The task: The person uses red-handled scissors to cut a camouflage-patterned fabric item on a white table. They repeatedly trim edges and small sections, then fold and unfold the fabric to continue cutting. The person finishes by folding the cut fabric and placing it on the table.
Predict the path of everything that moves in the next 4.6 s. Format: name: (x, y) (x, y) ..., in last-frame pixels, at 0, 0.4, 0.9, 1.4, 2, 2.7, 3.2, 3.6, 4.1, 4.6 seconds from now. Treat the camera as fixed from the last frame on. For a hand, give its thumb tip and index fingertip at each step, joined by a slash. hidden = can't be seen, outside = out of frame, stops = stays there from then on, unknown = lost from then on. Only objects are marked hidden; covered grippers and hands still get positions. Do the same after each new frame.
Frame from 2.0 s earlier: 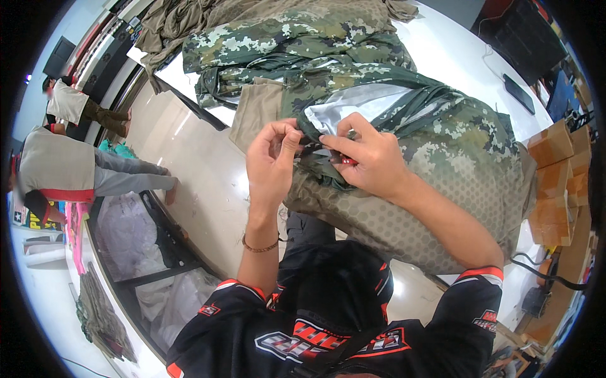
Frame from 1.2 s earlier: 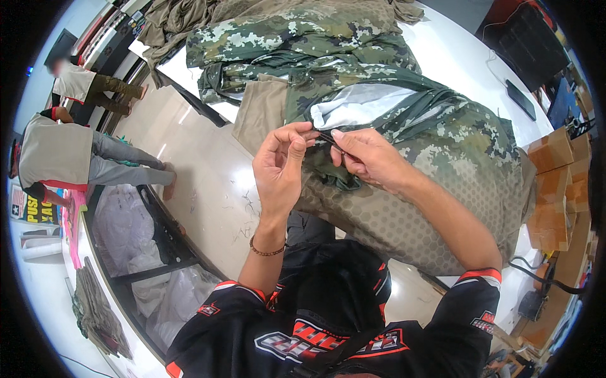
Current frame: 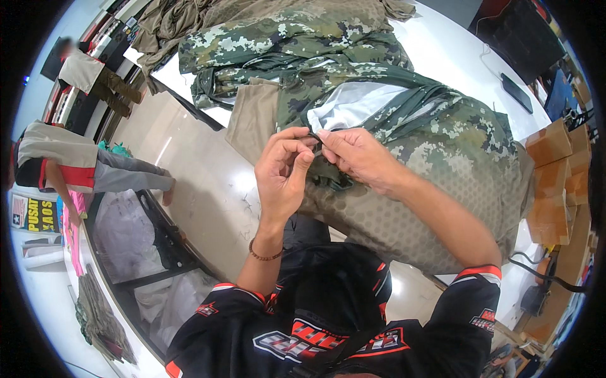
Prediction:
red-handled thread scissors: (318, 139) (362, 129) (342, 162) (344, 162) (360, 133) (359, 128) (354, 109) (364, 109) (361, 115) (361, 121)
left hand: (311, 151)/(308, 149) (176, 150)/(167, 146) (287, 90)/(282, 77) (284, 75)/(285, 78) (265, 149)/(269, 146) (336, 135)/(324, 123) (340, 150)/(332, 144) (339, 146)/(324, 144) (340, 135)/(330, 135) (327, 140)/(324, 138)
right hand: (323, 131)/(333, 163) (333, 128)/(334, 122) (326, 163)/(334, 158) (328, 164)/(334, 156) (338, 129)/(339, 123) (339, 125)/(339, 124) (339, 118)/(340, 124) (344, 115)/(342, 118) (344, 127)/(343, 130) (341, 122)/(345, 128)

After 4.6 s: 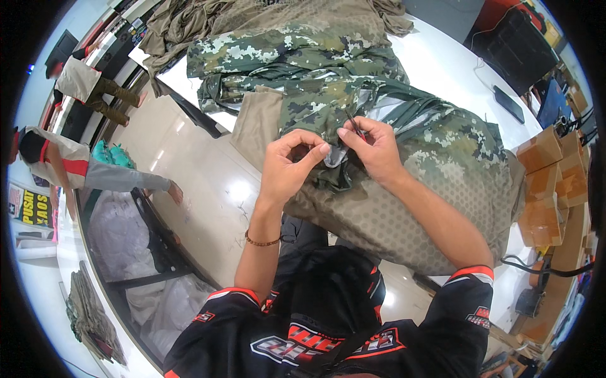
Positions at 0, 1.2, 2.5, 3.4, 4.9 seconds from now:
red-handled thread scissors: (359, 131) hidden (347, 143) (351, 162) (339, 147)
stack of camouflage and tan shirts: (400, 165) (395, 164) (399, 162) (400, 161) (389, 154)
left hand: (327, 148)/(324, 146) (324, 156)/(322, 153) (322, 132)/(318, 131) (324, 142)/(321, 127) (315, 145)/(318, 140)
right hand: (340, 132)/(343, 137) (340, 131)/(346, 165) (333, 149)/(329, 126) (346, 157)/(338, 147) (341, 130)/(344, 163)

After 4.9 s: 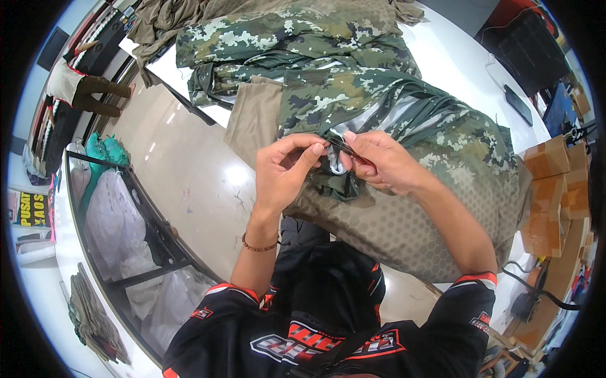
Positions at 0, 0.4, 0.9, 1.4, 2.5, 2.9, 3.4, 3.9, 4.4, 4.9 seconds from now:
red-handled thread scissors: (347, 150) (343, 147) (391, 109) (379, 129) (354, 158) (340, 149) (362, 146) (362, 141) (352, 151) (338, 149)
stack of camouflage and tan shirts: (402, 163) (404, 165) (410, 173) (414, 174) (415, 166) (408, 165) (413, 167) (407, 165) stops
left hand: (320, 147)/(323, 140) (322, 151)/(323, 147) (183, 128)/(182, 123) (346, 149)/(358, 140) (322, 149)/(317, 143) (325, 154)/(324, 151) (177, 138)/(166, 132) (331, 151)/(322, 137) (325, 152)/(322, 148) (326, 157)/(324, 152)
right hand: (350, 132)/(352, 168) (346, 133)/(349, 167) (376, 110)/(376, 130) (360, 126)/(357, 131) (351, 135)/(361, 174) (343, 137)/(353, 170) (366, 124)/(355, 159) (343, 146)/(340, 137) (351, 137)/(347, 156) (342, 139)/(346, 171)

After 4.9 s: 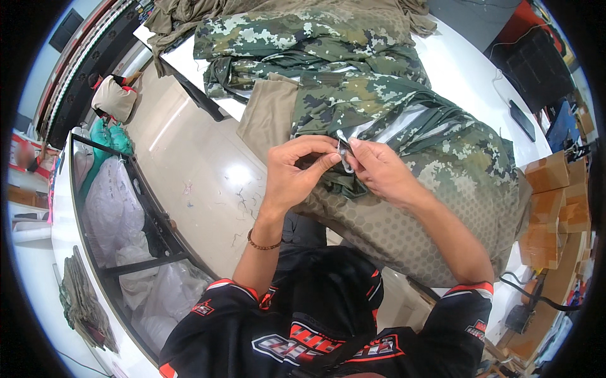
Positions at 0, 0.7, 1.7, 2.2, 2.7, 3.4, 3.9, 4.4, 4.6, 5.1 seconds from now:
red-handled thread scissors: (348, 149) (389, 139) (386, 150) (408, 120) (432, 111) (489, 139) (508, 152) (510, 173) (501, 189) (494, 207)
stack of camouflage and tan shirts: (409, 170) (415, 175) (418, 176) (407, 180) (398, 180) (419, 183) (417, 178) (415, 168) (409, 169) (415, 179)
left hand: (336, 157)/(334, 152) (334, 131)/(320, 105) (311, 129)/(314, 102) (333, 204)/(333, 114) (298, 90)/(293, 73) (288, 87)/(275, 73) (322, 126)/(310, 94) (300, 50)/(303, 18) (424, 133)/(456, 112) (450, 175)/(459, 165)
right hand: (353, 139)/(354, 171) (366, 134)/(368, 124) (367, 141)/(368, 115) (387, 117)/(387, 106) (408, 106)/(406, 98) (436, 108)/(423, 114) (495, 145)/(500, 153) (492, 164)/(499, 162) (485, 178)/(501, 171) (474, 202)/(496, 177)

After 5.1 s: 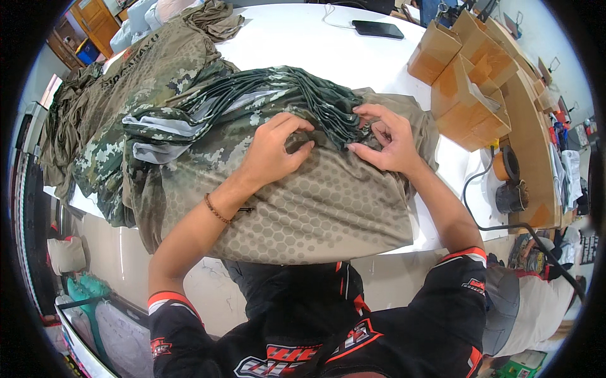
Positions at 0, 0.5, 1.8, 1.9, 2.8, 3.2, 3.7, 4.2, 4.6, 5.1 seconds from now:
red-handled thread scissors: (381, 135) (403, 121) (389, 139) (402, 125) (382, 133) (377, 133) (377, 133) (391, 114) (391, 114) (401, 104)
left hand: (311, 144)/(311, 129) (329, 130)/(339, 117) (332, 139)/(350, 99) (334, 144)/(351, 102) (331, 131)/(326, 120) (337, 132)/(332, 120) (339, 144)/(342, 133) (337, 143)/(343, 139) (337, 144)/(343, 135) (338, 143)/(346, 106)
right hand: (355, 147)/(359, 108) (370, 113)/(377, 108) (365, 125)/(365, 119) (369, 119)/(370, 114) (365, 126)/(362, 122) (364, 127)/(360, 120) (354, 128)/(353, 127) (369, 107)/(365, 107) (369, 109)/(364, 110) (376, 108)/(378, 100)

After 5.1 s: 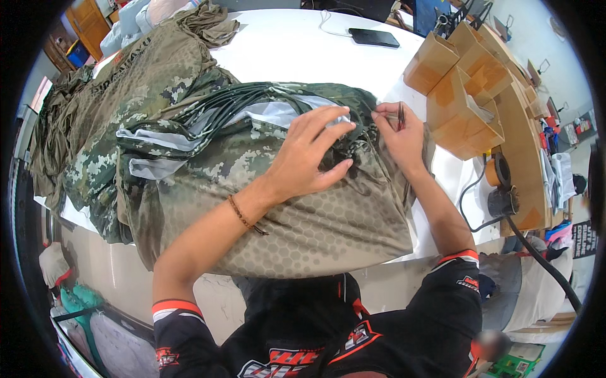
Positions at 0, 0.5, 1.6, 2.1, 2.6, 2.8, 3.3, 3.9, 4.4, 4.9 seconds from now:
red-handled thread scissors: (401, 117) (397, 119) (361, 177) (385, 141) (363, 151) (366, 147) (358, 152) (377, 139) (359, 157) (361, 159)
stack of camouflage and tan shirts: (279, 181) (279, 182) (280, 184) (279, 186) (278, 185) (280, 184) (279, 186) (270, 184) (271, 184) (269, 190)
left hand: (341, 158)/(351, 122) (323, 152)/(336, 106) (337, 130)/(337, 103) (320, 127)/(321, 108) (320, 129)/(314, 127) (316, 132)/(312, 121) (323, 128)/(325, 116) (319, 137)/(318, 134) (321, 146)/(314, 145) (228, 109)/(225, 113)
right hand: (376, 121)/(377, 113) (378, 114)/(383, 107) (356, 163)/(346, 154) (361, 132)/(365, 116) (348, 148)/(346, 135) (351, 143)/(348, 127) (348, 150)/(340, 136) (361, 132)/(344, 139) (355, 131)/(339, 159) (353, 136)/(343, 154)

